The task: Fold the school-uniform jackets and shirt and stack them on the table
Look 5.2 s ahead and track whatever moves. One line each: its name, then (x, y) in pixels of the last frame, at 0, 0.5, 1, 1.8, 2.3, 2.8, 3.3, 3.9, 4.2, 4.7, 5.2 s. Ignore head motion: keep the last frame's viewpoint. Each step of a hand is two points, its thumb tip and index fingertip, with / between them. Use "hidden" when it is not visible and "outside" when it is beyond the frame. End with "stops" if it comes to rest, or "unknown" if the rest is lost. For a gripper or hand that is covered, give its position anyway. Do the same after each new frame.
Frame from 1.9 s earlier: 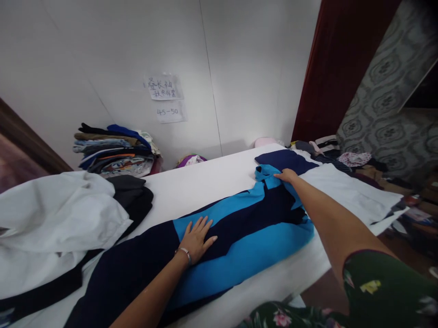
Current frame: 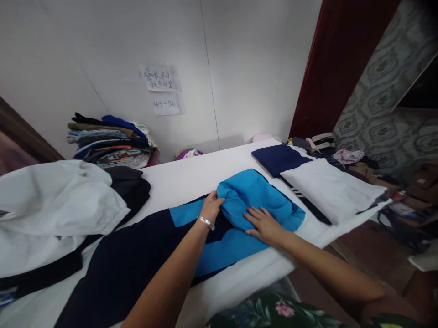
navy and turquoise hooded jacket: (209, 235) (209, 231) (208, 229) (203, 233) (205, 233) (205, 231) (199, 235) (199, 234) (201, 233) (197, 238) (198, 241)
left hand: (223, 198)/(224, 195) (230, 198)/(229, 183) (233, 209)/(224, 198) (227, 213)/(224, 198) (224, 210)/(221, 198) (193, 219)/(188, 210) (228, 226)/(230, 217) (217, 226)/(221, 223) (217, 228)/(221, 225) (218, 227)/(215, 227) (220, 232)/(217, 221)
right hand: (246, 231)/(242, 213) (254, 191)/(250, 177) (247, 203)/(245, 192) (241, 194)/(241, 185) (244, 222)/(241, 207) (244, 221)/(241, 206) (253, 214)/(249, 200) (277, 211)/(275, 200) (259, 181)/(260, 173) (251, 180)/(250, 178) (239, 199)/(234, 189)

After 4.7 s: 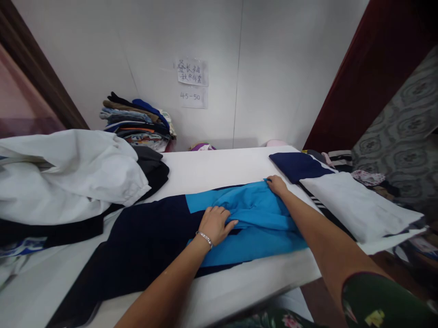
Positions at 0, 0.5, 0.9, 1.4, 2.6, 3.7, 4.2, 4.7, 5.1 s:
left hand: (236, 219)/(231, 219) (237, 224)/(234, 213) (224, 221)/(227, 198) (229, 205)/(231, 210) (238, 215)/(234, 210) (233, 221)/(231, 206) (227, 221)/(230, 206) (226, 219)/(228, 205) (223, 218)/(228, 205)
right hand: (268, 181)/(266, 179) (259, 196)/(253, 185) (261, 213)/(255, 209) (267, 211)/(264, 209) (245, 241)/(234, 235) (248, 225)/(240, 212) (264, 215)/(261, 204) (323, 216)/(319, 212) (318, 228)/(310, 211)

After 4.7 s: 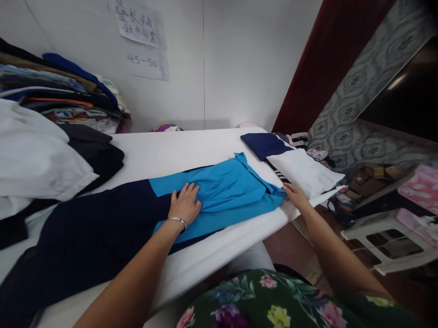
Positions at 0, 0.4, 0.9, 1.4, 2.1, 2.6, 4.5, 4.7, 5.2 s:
navy and turquoise hooded jacket: (183, 206) (184, 206) (183, 206) (184, 204) (184, 210) (185, 209) (225, 197) stops
left hand: (197, 199)/(199, 187) (194, 199)/(199, 186) (193, 199)/(198, 186) (193, 201)/(204, 183) (225, 222)/(226, 205) (223, 216)/(223, 202) (183, 189)/(184, 185) (136, 189)/(122, 189) (141, 197)/(122, 196)
right hand: (283, 185)/(280, 183) (278, 195)/(273, 183) (272, 193)/(274, 192) (271, 191)/(272, 193) (269, 193)/(266, 181) (237, 188)/(235, 178) (254, 166)/(254, 159) (232, 179)/(230, 168) (219, 192)/(216, 182)

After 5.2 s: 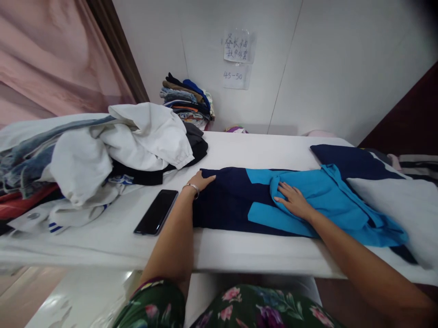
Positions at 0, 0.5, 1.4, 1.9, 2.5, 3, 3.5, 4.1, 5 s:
navy and turquoise hooded jacket: (282, 202) (282, 202) (281, 204) (282, 201) (293, 197) (326, 200) (329, 199) (317, 203) (318, 200)
left hand: (214, 178)/(203, 173) (207, 181)/(202, 185) (208, 197)/(204, 197) (217, 183)/(207, 181) (276, 153)/(267, 145) (349, 165)/(335, 155) (357, 166)/(340, 158) (360, 199)/(355, 189) (299, 161)/(294, 164)

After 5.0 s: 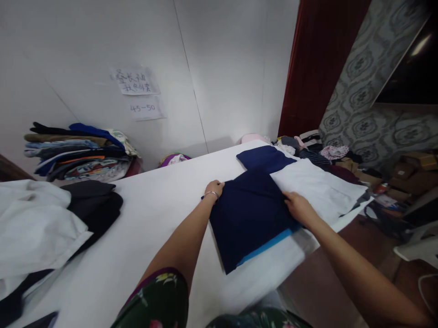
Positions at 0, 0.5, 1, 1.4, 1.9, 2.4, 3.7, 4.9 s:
navy and turquoise hooded jacket: (250, 214) (248, 218) (247, 219) (240, 219) (199, 236) (206, 236) (201, 237) (206, 241)
left hand: (224, 183)/(223, 186) (239, 192)/(237, 184) (216, 208)/(209, 204) (209, 211)/(204, 206) (160, 238)/(151, 229) (171, 244)/(166, 231) (171, 243)/(167, 230) (187, 212)/(183, 206)
right hand: (286, 200)/(280, 192) (250, 193)/(246, 180) (256, 189)/(260, 182) (250, 191)/(256, 182) (222, 205)/(227, 191) (214, 191)/(218, 193) (234, 213)/(237, 202) (207, 200)/(213, 191)

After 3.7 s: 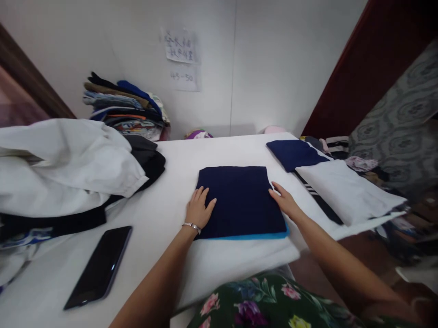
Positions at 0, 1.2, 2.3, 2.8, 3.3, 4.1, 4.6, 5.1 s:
navy and turquoise hooded jacket: (237, 200) (236, 207) (235, 201) (241, 197) (251, 189) (253, 188) (253, 190) (248, 192)
left hand: (213, 199)/(208, 189) (224, 179)/(217, 174) (202, 192)/(197, 188) (216, 195)/(211, 195) (212, 192)/(210, 190) (215, 179)/(213, 187) (220, 180)/(215, 176) unknown
right hand: (270, 188)/(271, 180) (242, 173)/(245, 167) (266, 192)/(267, 184) (271, 183)/(271, 168) (289, 191)/(290, 183) (259, 228)/(264, 225) (280, 214)/(281, 197) (260, 174)/(265, 167)

